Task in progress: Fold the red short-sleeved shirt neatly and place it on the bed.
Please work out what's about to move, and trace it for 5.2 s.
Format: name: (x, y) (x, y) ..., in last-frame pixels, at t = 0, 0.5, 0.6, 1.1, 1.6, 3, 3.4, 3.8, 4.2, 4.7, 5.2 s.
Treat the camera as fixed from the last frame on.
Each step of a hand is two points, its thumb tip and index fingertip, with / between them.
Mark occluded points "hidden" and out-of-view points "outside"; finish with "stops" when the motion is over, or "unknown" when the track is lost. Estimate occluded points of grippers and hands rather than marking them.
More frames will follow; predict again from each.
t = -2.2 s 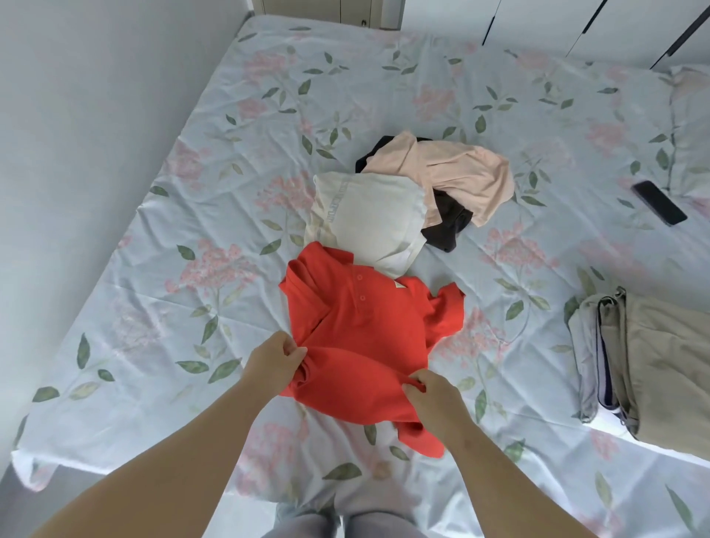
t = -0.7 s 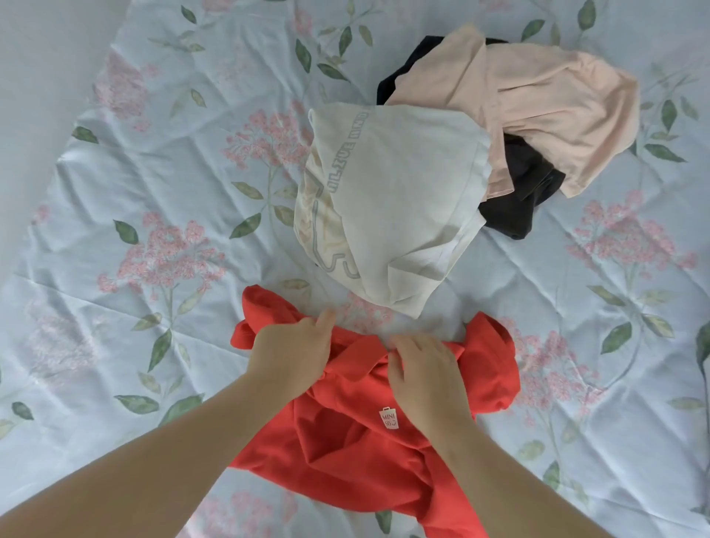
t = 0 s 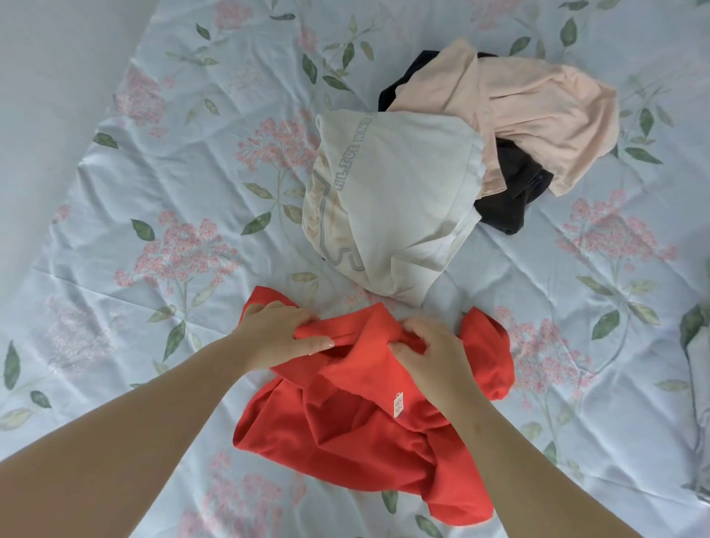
red polo shirt: (366, 405) (402, 439) (437, 454) hidden hidden (438, 294) (406, 300) (417, 293) (416, 288) (414, 292) (415, 306)
left hand: (332, 342)/(315, 326) (358, 349)/(371, 263) (307, 357)/(365, 250) unknown
right hand: (390, 340)/(395, 343) (561, 288)/(578, 312) (660, 269)/(688, 303) unknown

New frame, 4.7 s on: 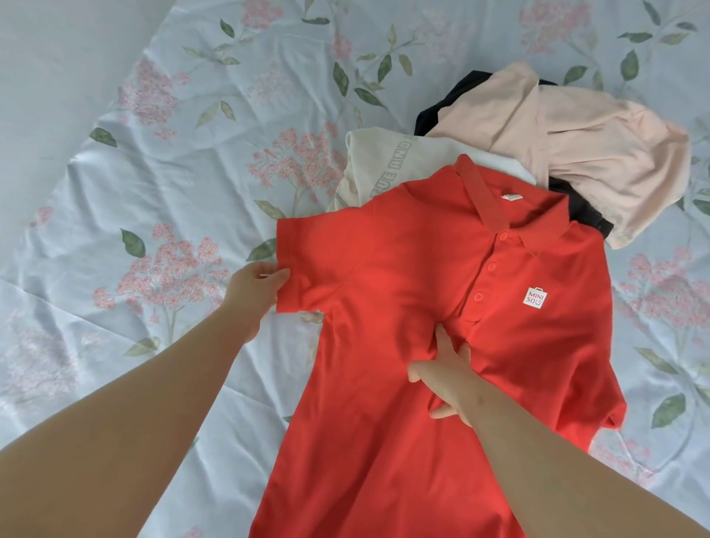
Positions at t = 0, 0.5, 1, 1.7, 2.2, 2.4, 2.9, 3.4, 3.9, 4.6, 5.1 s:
red polo shirt: (444, 349) (445, 369) (464, 385) (476, 391) (468, 390) (480, 391) (462, 383) (469, 359) (472, 390) (386, 377) (387, 364)
left hand: (284, 270)/(285, 274) (398, 313)/(393, 282) (468, 368)/(472, 319) (473, 365)/(470, 316) (474, 365)/(472, 316) (474, 349)/(467, 305) (535, 339)/(546, 328) (573, 341)/(557, 308) (519, 265)/(502, 242) (364, 245)/(355, 239) (387, 266)/(379, 249)
right hand: (413, 375)/(436, 322) (467, 367)/(472, 328) (599, 384)/(588, 388) (677, 364)/(669, 376) (639, 382)/(638, 393) (661, 344)/(675, 339) (558, 431)/(580, 430) (582, 465)/(600, 448) (482, 463)/(504, 394) (454, 333)/(461, 328) (444, 221)/(452, 207)

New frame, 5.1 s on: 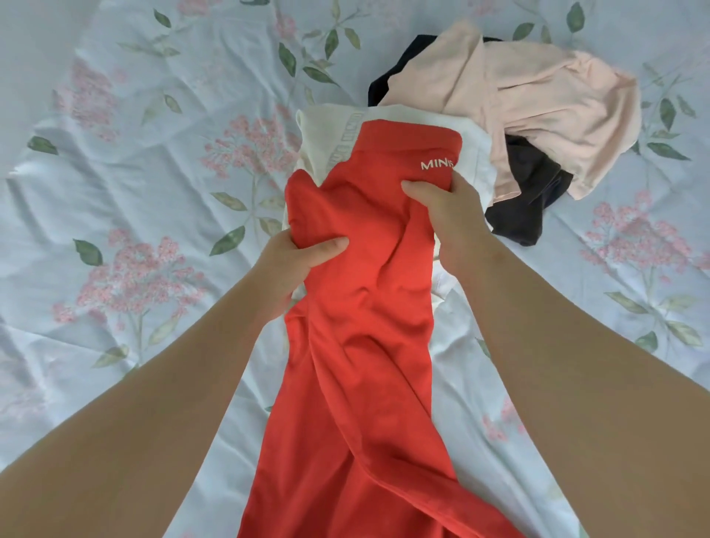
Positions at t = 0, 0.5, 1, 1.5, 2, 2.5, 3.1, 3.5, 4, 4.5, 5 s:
red polo shirt: (361, 338) (374, 435) hidden hidden hidden (591, 447) (481, 509) (469, 486) (469, 486) (459, 471) (456, 475)
left hand: (346, 239)/(339, 224) (347, 210)/(347, 120) unknown
right hand: (400, 188)/(407, 172) outside unknown

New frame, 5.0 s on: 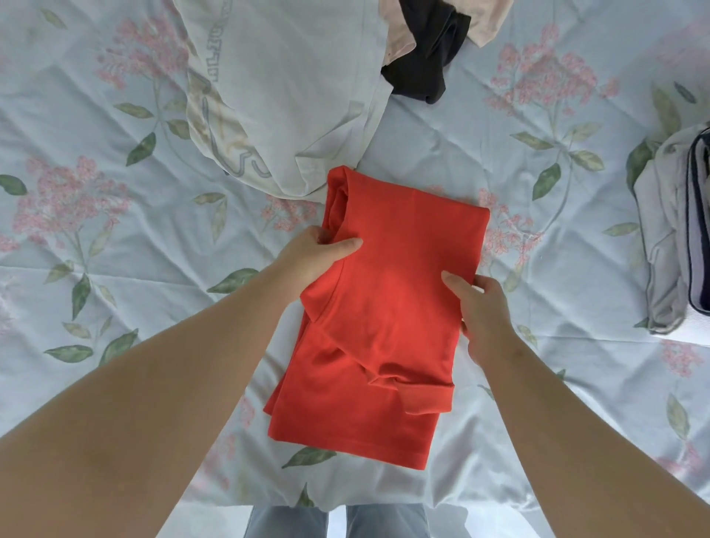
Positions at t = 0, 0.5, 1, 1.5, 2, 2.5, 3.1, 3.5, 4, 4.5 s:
red polo shirt: (379, 314) (378, 312) (390, 261) (377, 320) (379, 338) (374, 330) (382, 369) outside outside outside
left hand: (362, 233)/(347, 241) (364, 201)/(329, 169) (364, 154)/(353, 133) (305, 311)/(325, 300) (362, 337)/(361, 300) (362, 319)/(341, 278) (348, 344)/(338, 332) outside/(528, 366) outside outside
right hand: (443, 269)/(461, 271) (456, 232)/(487, 222) (465, 185)/(481, 171) (455, 353)/(457, 321) (419, 327)/(445, 292) (402, 315)/(436, 283) (445, 350)/(460, 354) outside unknown

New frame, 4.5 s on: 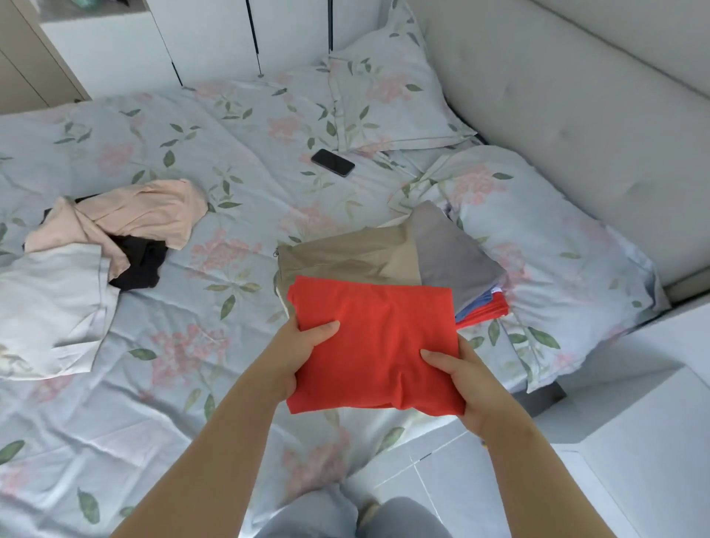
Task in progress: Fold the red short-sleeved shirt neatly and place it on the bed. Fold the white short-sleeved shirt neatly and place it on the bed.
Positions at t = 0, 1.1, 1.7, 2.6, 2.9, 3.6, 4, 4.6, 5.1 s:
red polo shirt: (375, 346) (441, 263) (439, 274) (443, 249) (443, 249) (443, 249) (443, 249) hidden hidden
left hand: (339, 320)/(328, 306) (423, 226)/(406, 214) (428, 260)/(403, 245) (337, 323)/(323, 297) (298, 379)/(278, 351) (181, 508)/(156, 470) outside outside/(1, 431) (46, 376)/(51, 361)
right hand: (417, 352)/(427, 328) (479, 259)/(489, 264) (469, 263)/(477, 255) (366, 324)/(364, 292) (334, 385)/(330, 349) (233, 480)/(233, 435) outside/(47, 482) (63, 428)/(84, 400) (93, 382)/(112, 364)

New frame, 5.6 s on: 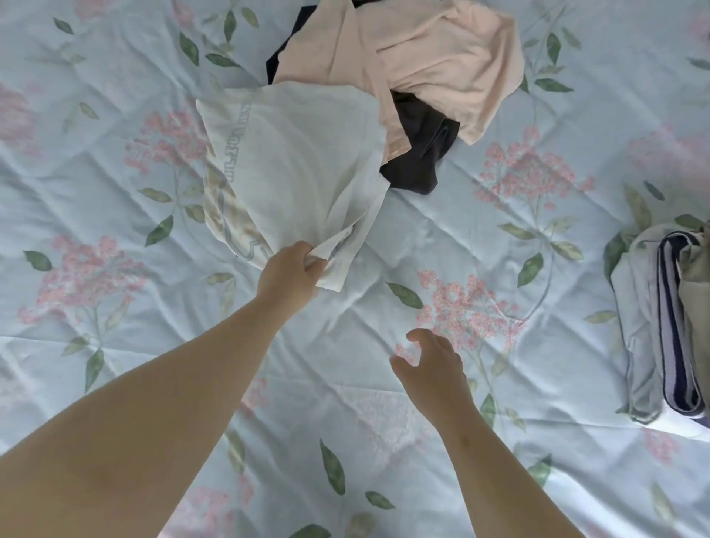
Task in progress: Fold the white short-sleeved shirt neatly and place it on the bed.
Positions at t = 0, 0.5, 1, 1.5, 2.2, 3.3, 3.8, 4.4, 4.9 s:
white short-sleeved shirt: (294, 177) (186, 233) outside hidden hidden outside (217, 290) (301, 191) (324, 203)
right hand: (396, 353)/(405, 329) (368, 411)/(381, 341) outside/(85, 529) unknown

